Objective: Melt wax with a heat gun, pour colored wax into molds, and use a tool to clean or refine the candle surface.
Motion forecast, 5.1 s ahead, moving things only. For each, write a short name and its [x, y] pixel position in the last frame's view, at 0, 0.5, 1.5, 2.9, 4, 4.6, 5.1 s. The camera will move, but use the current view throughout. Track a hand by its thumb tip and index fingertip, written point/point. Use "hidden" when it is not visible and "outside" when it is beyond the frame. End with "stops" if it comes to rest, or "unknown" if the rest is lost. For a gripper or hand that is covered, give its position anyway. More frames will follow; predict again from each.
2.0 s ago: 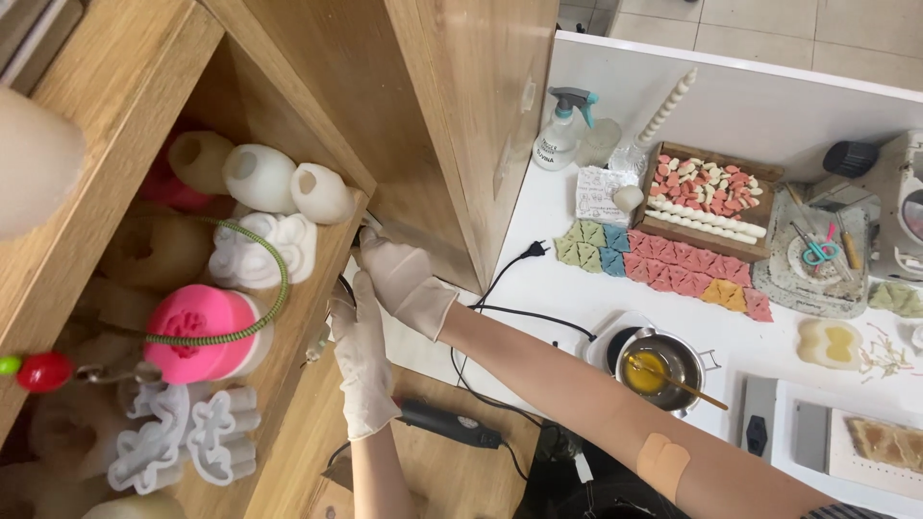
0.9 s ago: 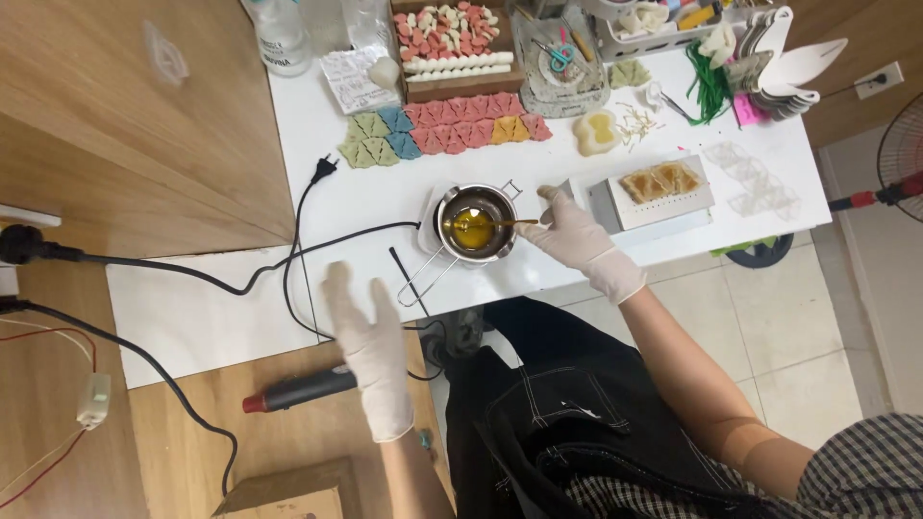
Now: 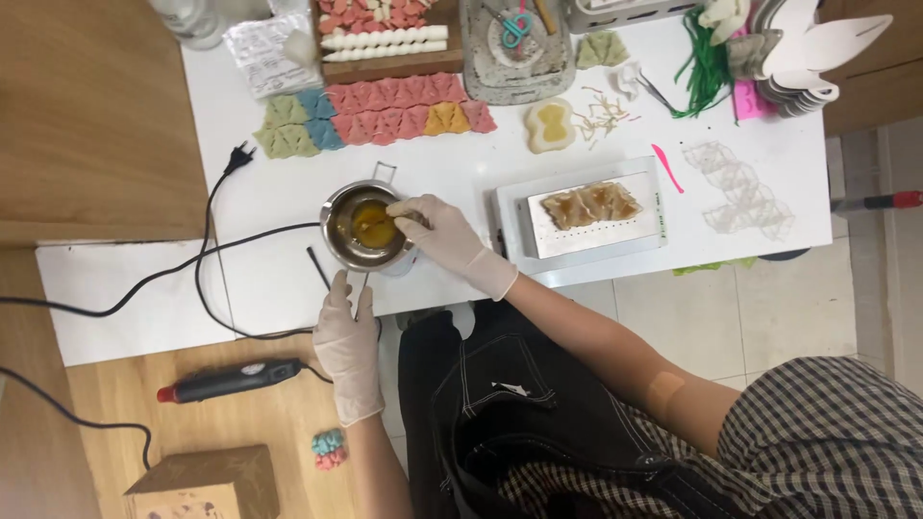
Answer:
left hand: [369, 292]/[344, 272] [371, 293]/[344, 277] [379, 304]/[319, 286] [566, 242]/[529, 184] stops
right hand: [400, 224]/[392, 212] [405, 220]/[398, 206] [436, 242]/[428, 209] [576, 150]/[558, 190] [601, 139]/[575, 164] [647, 130]/[615, 138] [633, 125]/[598, 137]

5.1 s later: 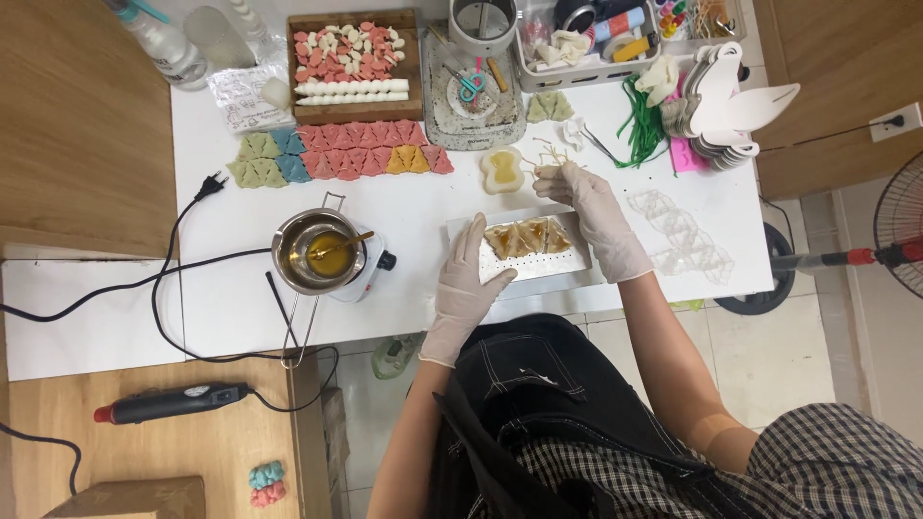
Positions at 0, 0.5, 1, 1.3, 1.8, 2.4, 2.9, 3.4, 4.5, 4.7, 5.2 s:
steel melting pot with wire handle: [317, 251] [317, 251] [317, 251] [315, 247] [320, 250] [390, 223] [467, 235] [453, 231] [461, 225] [455, 225] [452, 226]
long gold spoon: [346, 242] [346, 242] [346, 242] [346, 242] [346, 242] [346, 242] [480, 229] [504, 204] [530, 216] [537, 217] [538, 219]
left hand: [514, 275]/[477, 217] [502, 278]/[477, 226] [300, 293]/[268, 284] [296, 287]/[304, 289] [309, 298]/[350, 306] [377, 286]/[414, 316] [454, 299]/[476, 339] [446, 292]/[463, 331] [456, 286]/[468, 315] [452, 286]/[466, 315] [449, 287]/[463, 315]
right hand: [568, 164]/[540, 175] [560, 171]/[535, 180] [568, 170]/[540, 176] [579, 166]/[552, 172] [608, 165]/[585, 163] [492, 246]/[496, 167] [524, 209]/[515, 201] [561, 182]/[541, 190] [586, 187]/[568, 195] [597, 187]/[578, 196] [596, 197]/[578, 202]

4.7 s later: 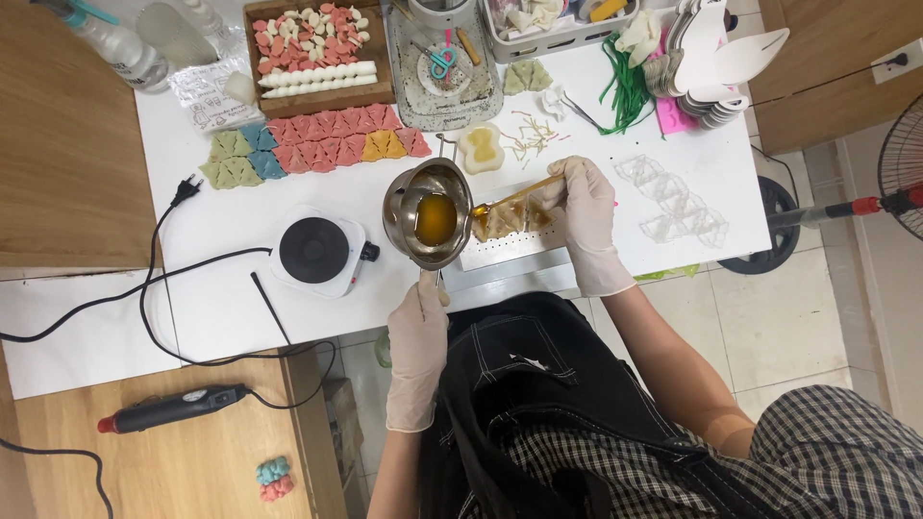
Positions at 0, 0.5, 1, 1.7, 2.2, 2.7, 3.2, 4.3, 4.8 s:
long gold spoon: [516, 195] [516, 199] [510, 187] [488, 203] [518, 198] [513, 204] [516, 193] [511, 196] [513, 204]
right hand: [575, 161]/[555, 172] [572, 172]/[554, 179] [569, 156]/[548, 168] [537, 167]/[520, 179] [572, 164]/[554, 175] [563, 175]/[547, 188] [570, 157]/[553, 169] [564, 159]/[544, 172] [561, 180]/[545, 192]

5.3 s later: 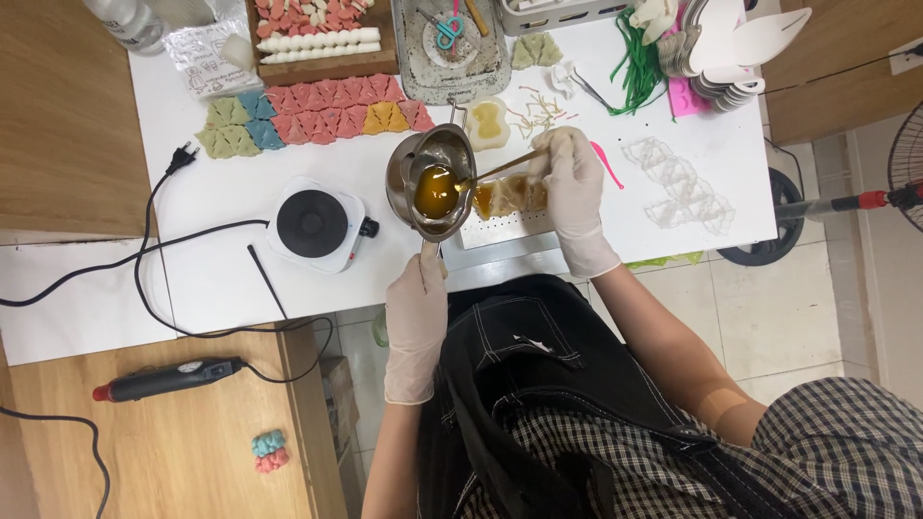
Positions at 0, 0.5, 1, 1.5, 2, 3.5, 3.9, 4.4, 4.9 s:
long gold spoon: [500, 169] [493, 174] [522, 171] [514, 182] [515, 157] [528, 173] [526, 174] [495, 168] [517, 170]
right hand: [564, 135]/[543, 148] [543, 135]/[524, 149] [580, 133]/[561, 148] [560, 163]/[549, 168] [584, 119]/[560, 133] [584, 135]/[565, 151] [579, 143]/[561, 154] [539, 129]/[520, 144] [573, 125]/[554, 142]

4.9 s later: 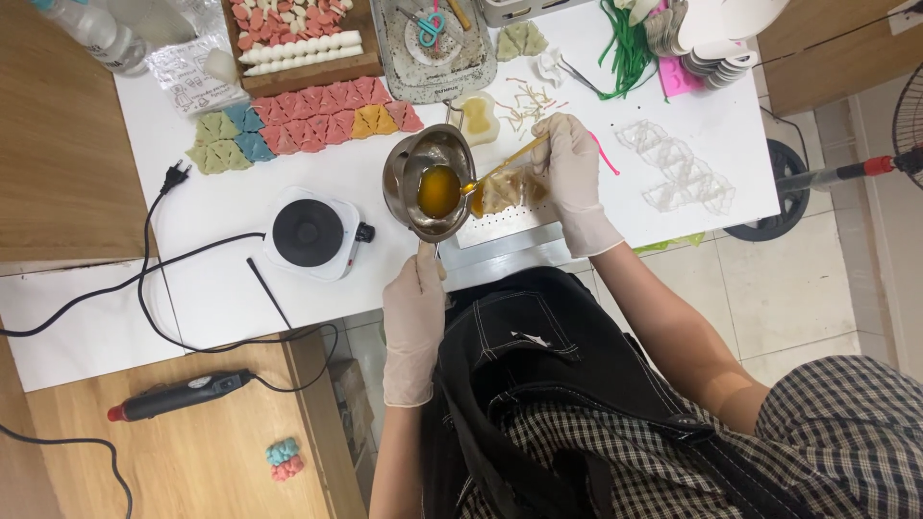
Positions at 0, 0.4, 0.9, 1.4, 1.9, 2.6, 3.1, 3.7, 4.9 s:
long gold spoon: [505, 164] [516, 169] [512, 173] [493, 156] [498, 163] [532, 164] [522, 168] [497, 147] [518, 154]
left hand: [425, 248]/[440, 279] [423, 250]/[440, 279] [419, 253]/[434, 277] [431, 247]/[447, 279] [436, 237]/[446, 265] [435, 237]/[445, 261] [434, 239]/[446, 265] [446, 237]/[456, 264] [452, 249]/[463, 266]
right hand: [559, 117]/[540, 134] [573, 123]/[552, 142] [559, 141]/[545, 154] [548, 123]/[527, 136] [554, 121]/[534, 137] [593, 127]/[570, 140] [562, 141]/[549, 150] [553, 107]/[533, 122] [565, 101]/[547, 120]

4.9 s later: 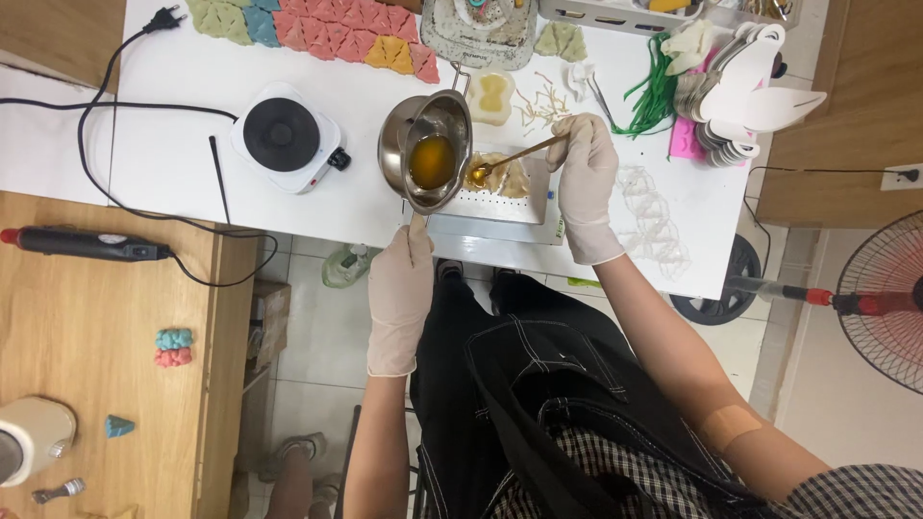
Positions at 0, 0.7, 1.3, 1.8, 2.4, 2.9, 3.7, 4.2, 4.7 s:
long gold spoon: [518, 156] [508, 138] [482, 145] [513, 158] [514, 161] [479, 146] [515, 166] [512, 165] [480, 148]
right hand: [582, 121]/[558, 134] [574, 106]/[551, 118] [543, 101]/[521, 118] [580, 115]/[556, 131] [570, 135]/[552, 145] [532, 110]/[511, 124] [575, 129]/[552, 144] [566, 141]/[548, 151] [535, 109]/[514, 125]

